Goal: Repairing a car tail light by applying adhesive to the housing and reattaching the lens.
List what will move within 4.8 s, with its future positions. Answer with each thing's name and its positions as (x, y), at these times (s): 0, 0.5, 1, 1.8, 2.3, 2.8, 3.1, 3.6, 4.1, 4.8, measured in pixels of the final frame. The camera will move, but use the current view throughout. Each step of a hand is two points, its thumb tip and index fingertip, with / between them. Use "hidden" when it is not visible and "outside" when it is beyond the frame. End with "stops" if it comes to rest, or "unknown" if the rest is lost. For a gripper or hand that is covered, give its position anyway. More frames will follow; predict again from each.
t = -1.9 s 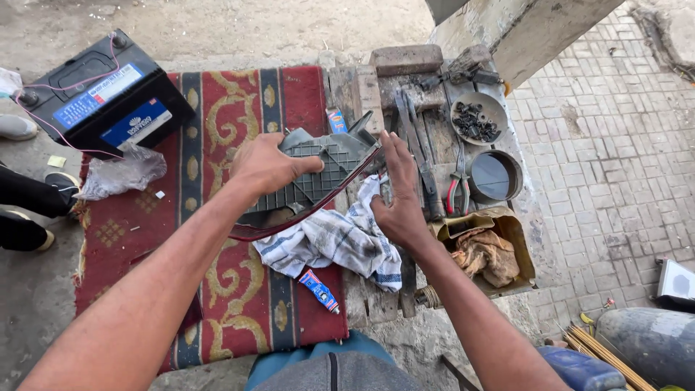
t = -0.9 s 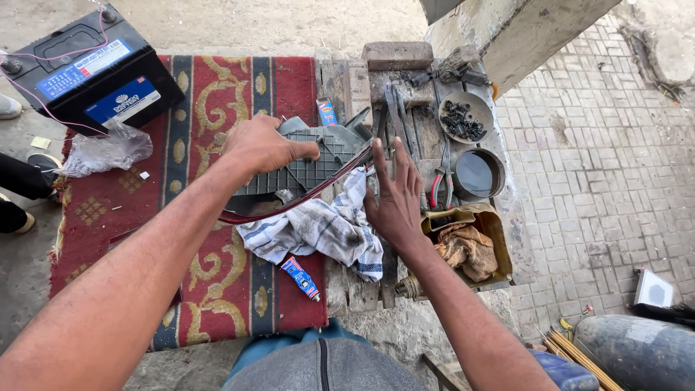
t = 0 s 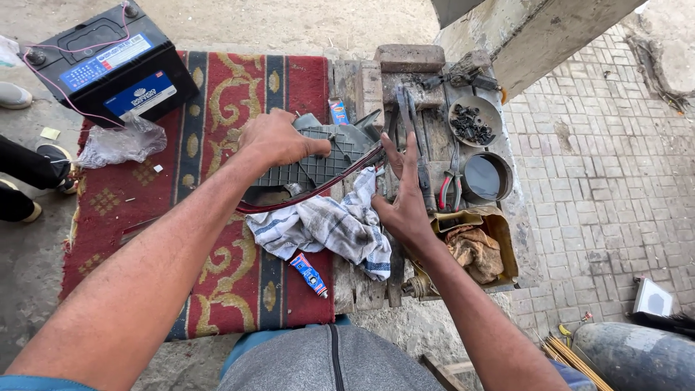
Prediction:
tail light housing with red lens rim: (309, 165) (304, 164) (305, 161) (300, 157) (294, 155) (281, 155) (286, 157) (293, 159) (282, 169) (273, 162)
left hand: (335, 151)/(297, 138) (330, 147)/(296, 137) (329, 148)/(294, 135) (321, 142)/(288, 132) (318, 144)/(284, 128) (309, 144)/(280, 130) (313, 143)/(283, 129) (320, 141)/(284, 129) (302, 146)/(268, 136) (295, 142)/(260, 134)
right hand: (376, 201)/(412, 130) (361, 204)/(378, 154) (378, 187)/(408, 117) (366, 203)/(373, 150) (344, 195)/(387, 125) (330, 201)/(347, 150) (344, 201)/(351, 151) (367, 199)/(363, 150) (405, 152)/(412, 139) (314, 241)/(316, 240)

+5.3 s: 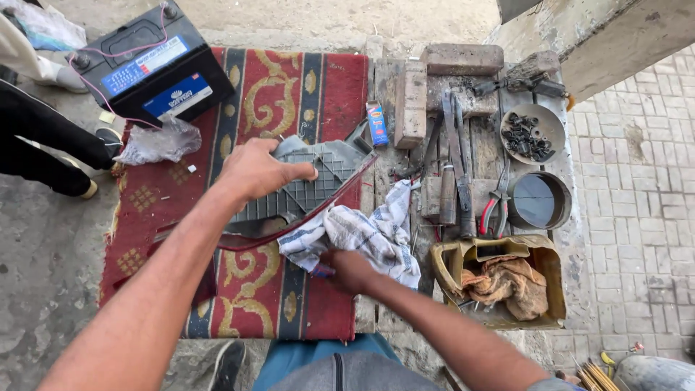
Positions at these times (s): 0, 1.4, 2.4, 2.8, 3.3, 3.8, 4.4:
tail light housing with red lens rim: (298, 189) (308, 202) stops
blue adhesive tube: (323, 269) (409, 172) (404, 185) (404, 188) (397, 201) (380, 217) (361, 231)
left hand: (312, 172)/(280, 158) (335, 188)/(302, 171) (337, 184)/(296, 168) (339, 187)/(297, 168) (341, 190)/(301, 169) stops
right hand: (330, 279)/(322, 264) (391, 170)/(402, 148) (383, 178)/(389, 167) (386, 179)/(392, 169) (380, 188)/(383, 180) (369, 195)/(367, 189) (352, 208)/(350, 201)

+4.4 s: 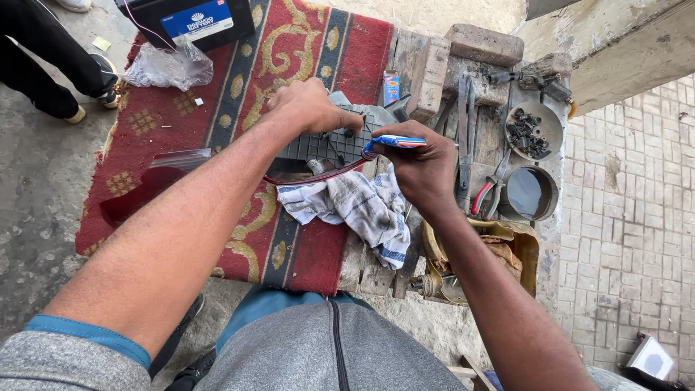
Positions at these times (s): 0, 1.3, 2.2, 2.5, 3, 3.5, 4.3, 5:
tail light housing with red lens rim: (325, 141) (321, 138) (325, 124) (327, 125) (332, 124) (338, 123) (338, 127) (343, 122)
blue adhesive tube: (394, 142) (419, 142) (412, 120) stops
left hand: (362, 133)/(320, 103) (347, 132)/(318, 105) (351, 115)/(318, 94) (351, 115)/(317, 91) (360, 114)/(324, 92) (367, 112)/(329, 95) (365, 114)/(327, 96) (371, 110)/(331, 92)
right hand: (371, 144)/(373, 133) (416, 159)/(425, 142) (387, 175)/(385, 122) (402, 157)/(433, 96) (385, 168)/(424, 104) (379, 179)/(415, 120) (394, 192)/(404, 135) (368, 194)/(382, 139)

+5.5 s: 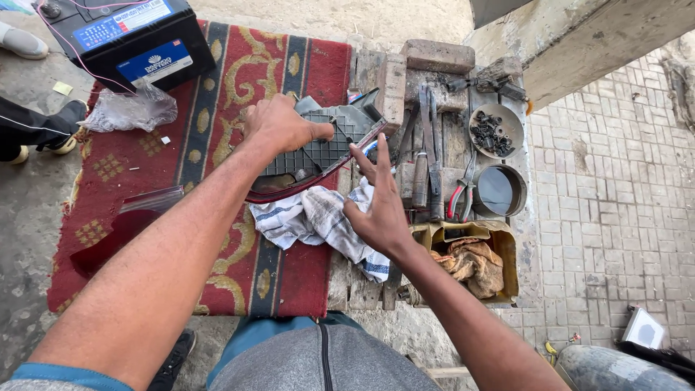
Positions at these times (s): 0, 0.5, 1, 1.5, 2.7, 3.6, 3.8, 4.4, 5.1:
right hand: (352, 206)/(382, 133) (343, 222)/(343, 168) (347, 202)/(371, 126) (340, 221)/(339, 165) (397, 175)/(440, 110) (385, 185)/(398, 137) (396, 184)/(403, 134) (367, 194)/(401, 128) (371, 207)/(376, 145)

